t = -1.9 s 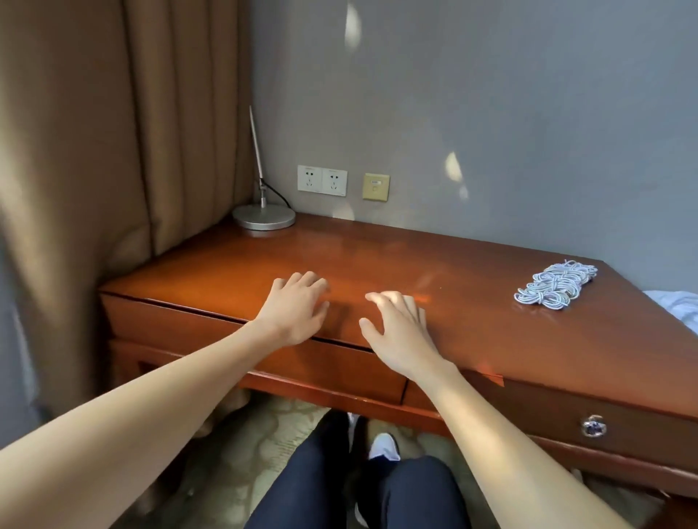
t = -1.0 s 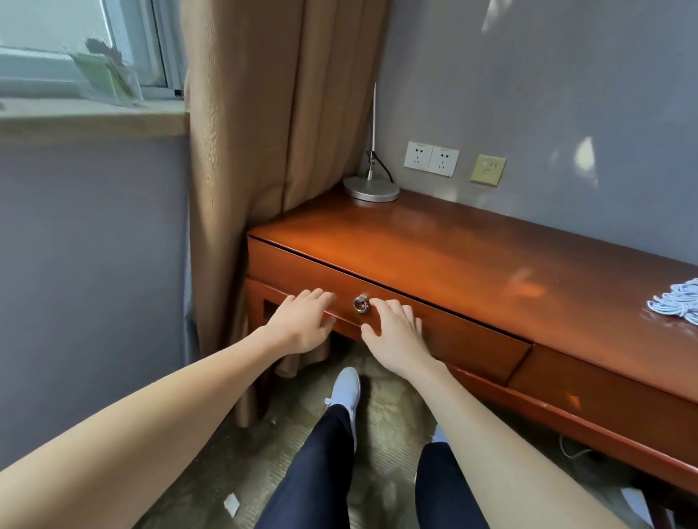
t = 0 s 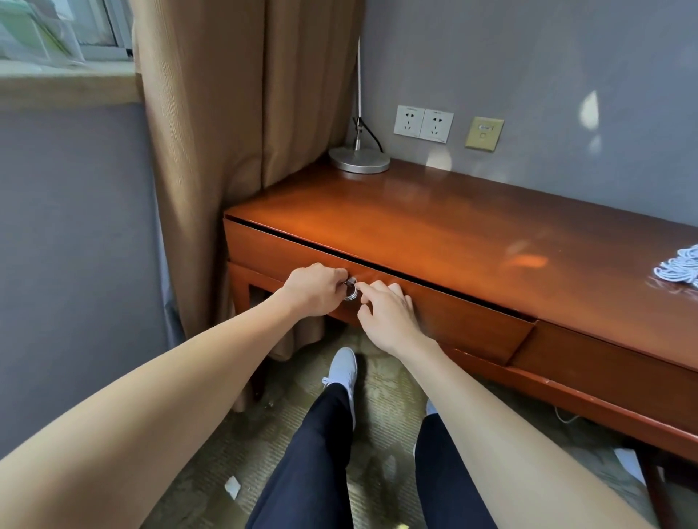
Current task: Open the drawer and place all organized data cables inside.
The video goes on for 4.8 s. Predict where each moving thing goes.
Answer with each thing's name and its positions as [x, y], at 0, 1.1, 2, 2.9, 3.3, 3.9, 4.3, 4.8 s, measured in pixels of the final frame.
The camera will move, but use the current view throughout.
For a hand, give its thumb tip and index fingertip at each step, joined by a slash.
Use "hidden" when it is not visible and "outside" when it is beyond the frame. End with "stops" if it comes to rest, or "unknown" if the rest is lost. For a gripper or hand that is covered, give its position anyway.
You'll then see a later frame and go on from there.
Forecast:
wooden drawer with ring pull: [358, 289] [341, 318] [326, 323] stops
coiled white cable: [681, 274] [681, 274] [681, 274] [681, 274] [662, 276] [639, 268] [568, 270] [446, 291]
coiled white cable: outside outside outside outside outside outside [629, 279] [505, 304]
left hand: [346, 280]/[342, 287] [304, 335]/[294, 332] [499, 282]/[495, 271] [648, 274]/[656, 260] [671, 274]/[668, 261] [641, 265]/[629, 260] [569, 266]/[559, 260] [437, 290]/[432, 288]
right hand: [366, 302]/[357, 283] [335, 367]/[323, 327] [578, 299]/[568, 274] outside outside outside [643, 285]/[628, 276] [519, 301]/[502, 293]

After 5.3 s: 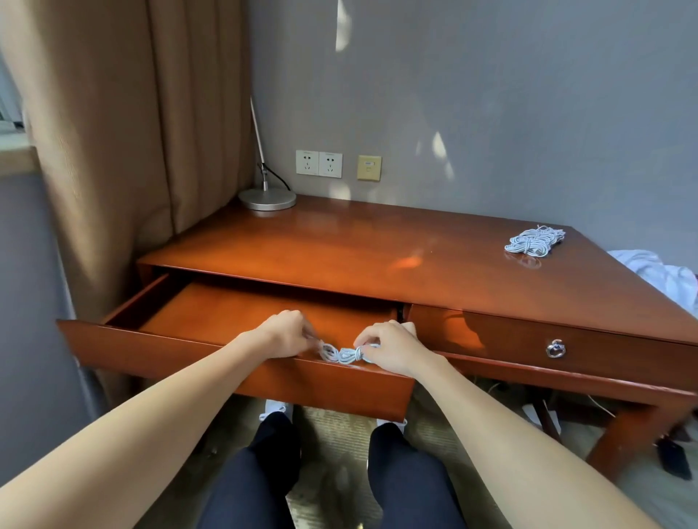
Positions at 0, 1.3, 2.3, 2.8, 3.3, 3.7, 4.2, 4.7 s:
coiled white cable: [327, 352] [315, 361] stops
coiled white cable: [353, 356] [367, 367] stops
coiled white cable: [527, 250] [527, 250] [527, 250] [511, 247] [503, 245] [503, 249] [478, 252] [418, 264]
coiled white cable: [531, 243] [531, 243] [531, 243] [531, 243] [529, 242] [530, 251] [512, 258] [459, 271]
left hand: [324, 344]/[316, 344] [382, 287]/[389, 287] [484, 258]/[490, 249] [502, 249]/[506, 237] [495, 245]/[494, 241] [499, 246]/[502, 238] [475, 249]/[475, 244] [416, 262]/[416, 256]
right hand: [364, 340]/[354, 346] [426, 289]/[415, 288] [525, 264]/[533, 248] [533, 255]/[530, 238] [533, 252]/[541, 235] [534, 251]/[537, 246] [517, 260]/[518, 252] [463, 271]/[462, 260]

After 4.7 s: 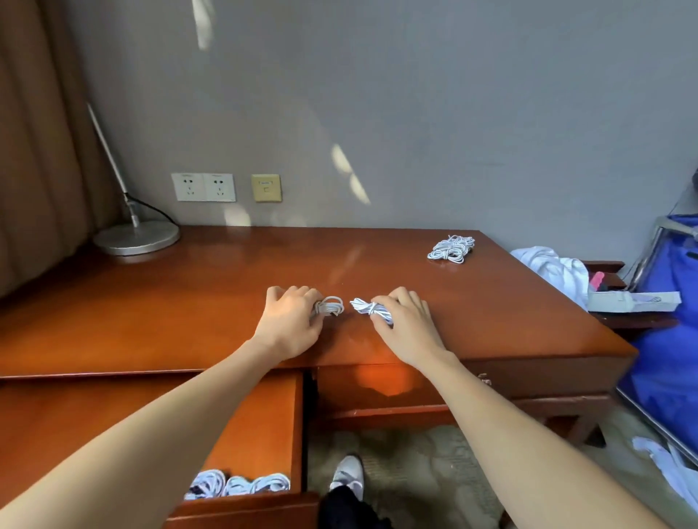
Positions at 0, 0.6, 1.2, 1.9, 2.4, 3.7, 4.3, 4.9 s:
coiled white cable: [326, 308] [182, 419] [188, 455] [188, 468] hidden hidden hidden hidden
coiled white cable: [372, 310] [269, 391] [248, 453] stops
coiled white cable: [447, 255] [447, 255] [447, 255] [447, 255] [447, 255] [447, 255] [447, 255] [428, 258]
left hand: [320, 309]/[321, 300] [182, 414]/[189, 392] [193, 440]/[201, 434] [191, 450]/[201, 443] [235, 404]/[248, 391] [391, 278]/[395, 268] [418, 265]/[419, 258] [427, 255]/[428, 248]
right hand: [376, 312]/[375, 297] [265, 400]/[263, 382] [254, 432]/[245, 444] [258, 434]/[243, 441] [297, 381]/[282, 371] [436, 284]/[436, 270] [453, 265]/[465, 251] [453, 261]/[452, 242]

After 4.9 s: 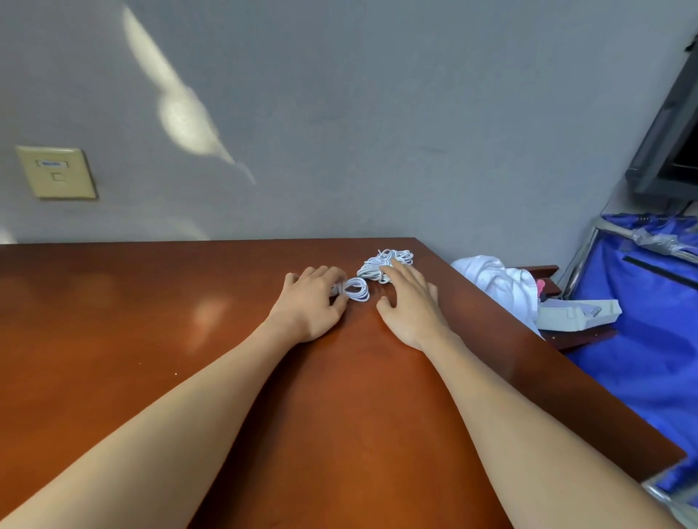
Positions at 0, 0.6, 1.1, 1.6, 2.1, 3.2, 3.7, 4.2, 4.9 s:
coiled white cable: [349, 289] [344, 289] [331, 302] [180, 389] hidden hidden hidden hidden hidden
coiled white cable: [377, 272] [381, 284] [374, 298] [285, 365] outside outside outside outside outside
left hand: [346, 289]/[347, 276] [339, 290]/[338, 278] [325, 302]/[326, 287] [168, 392]/[178, 360] unknown
right hand: [386, 295]/[383, 264] [388, 286]/[389, 275] [380, 301]/[382, 284] [289, 377]/[289, 350] outside unknown

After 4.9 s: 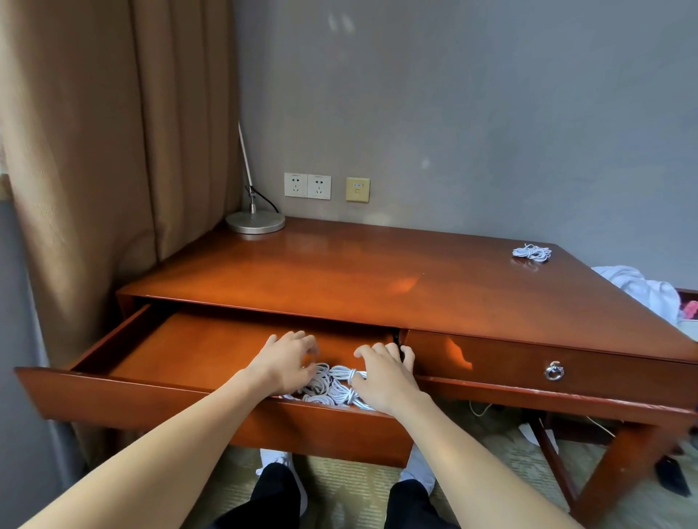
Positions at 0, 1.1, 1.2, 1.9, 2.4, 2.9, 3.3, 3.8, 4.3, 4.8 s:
coiled white cable: [530, 254] [530, 254] [530, 254] [530, 254] [519, 251] [507, 253] [506, 252] [506, 254] [487, 263] [409, 281]
coiled white cable: [537, 250] [537, 250] [537, 250] [537, 250] [537, 250] [532, 248] [532, 253] [530, 259] [515, 270] [446, 288]
left hand: [315, 358]/[318, 350] [450, 283]/[450, 270] [457, 280]/[459, 267] [496, 262]/[498, 256] [514, 255]/[516, 241] [506, 251]/[503, 246] [504, 250]/[500, 247] [501, 251]/[500, 249] [483, 260]/[483, 257] [404, 280]/[405, 272]
right hand: [355, 369]/[354, 348] [499, 287]/[498, 277] [506, 284]/[505, 274] [530, 266]/[537, 256] [533, 262]/[529, 252] [534, 258]/[535, 243] [529, 257]/[539, 244] [530, 255]/[537, 257] [522, 268]/[520, 264] [452, 287]/[449, 278]

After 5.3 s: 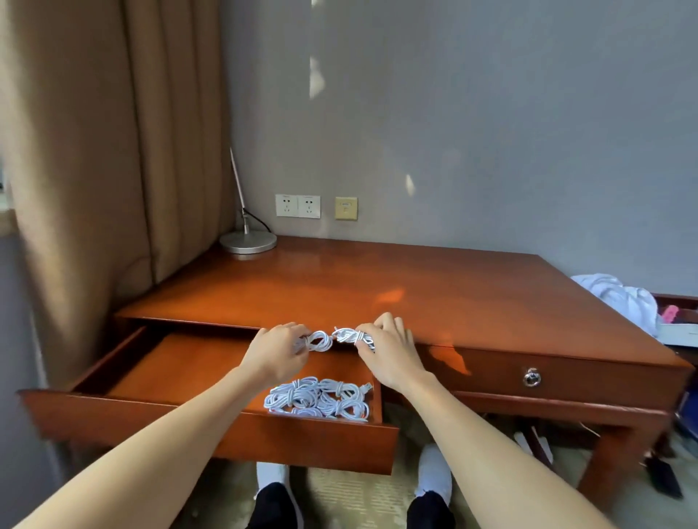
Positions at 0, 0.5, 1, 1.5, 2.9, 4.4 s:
wooden drawer with ring pull: [213, 398] [213, 398] [213, 398] [213, 398] [222, 381] [249, 359]
coiled white cable: [314, 341] [303, 361] [301, 369] [303, 373] [283, 393] hidden
coiled white cable: [353, 337] [338, 363] [334, 372] [334, 377] [325, 395] hidden
left hand: [307, 344]/[311, 331] [295, 366]/[299, 353] [288, 367]/[300, 348] [294, 375]/[303, 357] [291, 419]/[279, 374] [314, 330]/[302, 313]
right hand: [359, 339]/[356, 328] [348, 362]/[345, 358] [347, 367]/[346, 347] [340, 377]/[336, 368] [321, 420]/[340, 380] [337, 337]/[349, 313]

